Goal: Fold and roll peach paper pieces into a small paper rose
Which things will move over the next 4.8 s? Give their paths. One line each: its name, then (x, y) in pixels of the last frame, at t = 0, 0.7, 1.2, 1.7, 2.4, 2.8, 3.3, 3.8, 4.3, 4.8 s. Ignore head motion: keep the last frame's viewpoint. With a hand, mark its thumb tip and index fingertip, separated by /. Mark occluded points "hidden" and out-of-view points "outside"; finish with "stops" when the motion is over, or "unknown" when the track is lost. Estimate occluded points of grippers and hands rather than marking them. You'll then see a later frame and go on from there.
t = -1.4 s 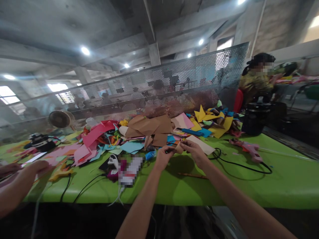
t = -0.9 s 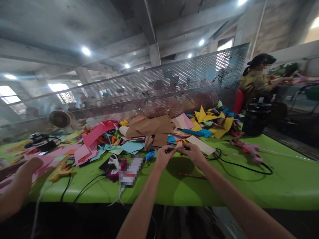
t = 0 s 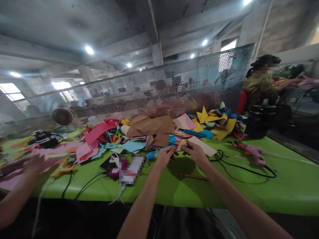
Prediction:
left hand: (176, 147)/(178, 151) (178, 150)/(179, 152) (174, 147)/(175, 151) (178, 152)/(178, 155) (179, 151)/(178, 155) (178, 150)/(176, 151) (177, 151)/(178, 152) (179, 153)/(179, 152) stops

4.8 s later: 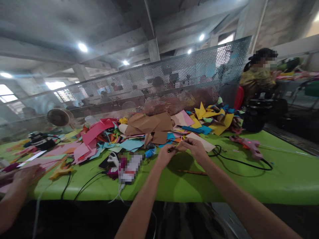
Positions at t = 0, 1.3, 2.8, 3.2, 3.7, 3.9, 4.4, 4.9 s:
peach paper rose piece: (179, 145) (179, 144) (179, 144) (179, 143) (179, 140) (178, 139) (181, 129) (179, 137)
left hand: (177, 150)/(177, 150) (177, 148)/(176, 149) (178, 147)/(177, 149) (178, 146)/(177, 148) (173, 142)/(172, 140) (171, 139)/(173, 142) (181, 133)/(178, 133) (180, 137)/(178, 139)
right hand: (180, 141)/(181, 144) (181, 140)/(181, 143) (180, 142)/(182, 145) (179, 142)/(181, 146) (178, 143)/(179, 143) (177, 141)/(178, 141) (181, 128)/(183, 129) (181, 139)/(178, 136)

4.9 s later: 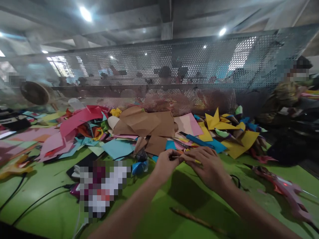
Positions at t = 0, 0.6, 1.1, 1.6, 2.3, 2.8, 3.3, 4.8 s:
peach paper rose piece: (183, 155) (187, 158) (185, 159) (190, 163) stops
brown paper cone: (140, 145) (140, 145) (140, 145) (140, 145) (140, 145) (140, 145) (142, 143) (183, 163)
left hand: (186, 158)/(181, 158) (187, 164)/(189, 156) (182, 157)/(184, 161) (190, 164)/(189, 168) (184, 156)/(187, 161) (135, 129)/(138, 131) (144, 148)/(138, 144) (197, 173)/(190, 160)
right hand: (187, 160)/(183, 155) (190, 164)/(191, 161) (193, 171)/(185, 155) (191, 162)/(193, 166) (193, 158)/(194, 162) (196, 155)/(197, 159) (194, 156)/(197, 161) (204, 156)/(197, 146)

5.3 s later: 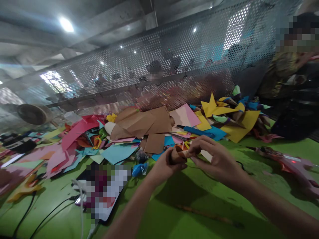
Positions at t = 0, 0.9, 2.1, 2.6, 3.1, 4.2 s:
brown paper cone: (177, 156) (179, 157) (182, 160) (182, 160) (182, 160) (181, 157)
left hand: (189, 165)/(182, 153) (185, 169)/(184, 155) (187, 170)/(188, 156) (187, 168)/(187, 157) (184, 170)/(186, 160) (190, 164)/(190, 152)
right hand: (193, 155)/(191, 154) (188, 153)/(188, 153) (190, 149)/(195, 150) (189, 151)/(194, 152) (189, 152)/(193, 149) (191, 157)/(182, 141)

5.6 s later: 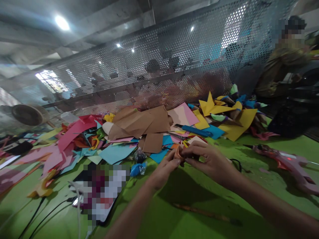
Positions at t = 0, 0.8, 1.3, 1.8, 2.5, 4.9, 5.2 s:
peach paper rose piece: (178, 153) (182, 153) (185, 156) (185, 162) (180, 161) stops
brown paper cone: (175, 158) (174, 160) (171, 155) (173, 158) (164, 159) stops
beige tissue roll: (107, 128) (107, 128) (107, 128) (107, 128) (107, 128) (108, 123) (101, 97)
left hand: (181, 160)/(186, 153) (176, 154)/(183, 156) (177, 153)/(178, 151) (186, 161)/(186, 159) (134, 145)/(134, 142) (111, 121)/(106, 121) (101, 95)/(104, 97)
right hand: (186, 157)/(181, 158) (191, 153)/(188, 159) (194, 151)/(190, 154) (191, 159)/(187, 160) (187, 154)/(184, 148) unknown

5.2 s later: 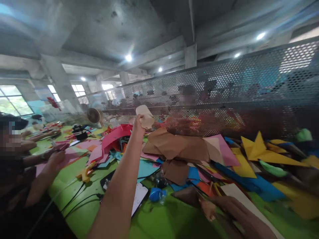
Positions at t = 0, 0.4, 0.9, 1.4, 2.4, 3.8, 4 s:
beige tissue roll: (145, 117) (209, 180) (214, 205) (196, 193) (160, 155) (145, 164) (145, 164)
beige tissue sheet: hidden hidden (252, 208) (284, 219) (259, 208) outside (271, 233)
left hand: (145, 115)/(145, 116) (192, 165)/(201, 166) (195, 179)/(212, 184) (185, 173)/(195, 175) (166, 151)/(151, 140) outside/(254, 221) outside/(249, 232)

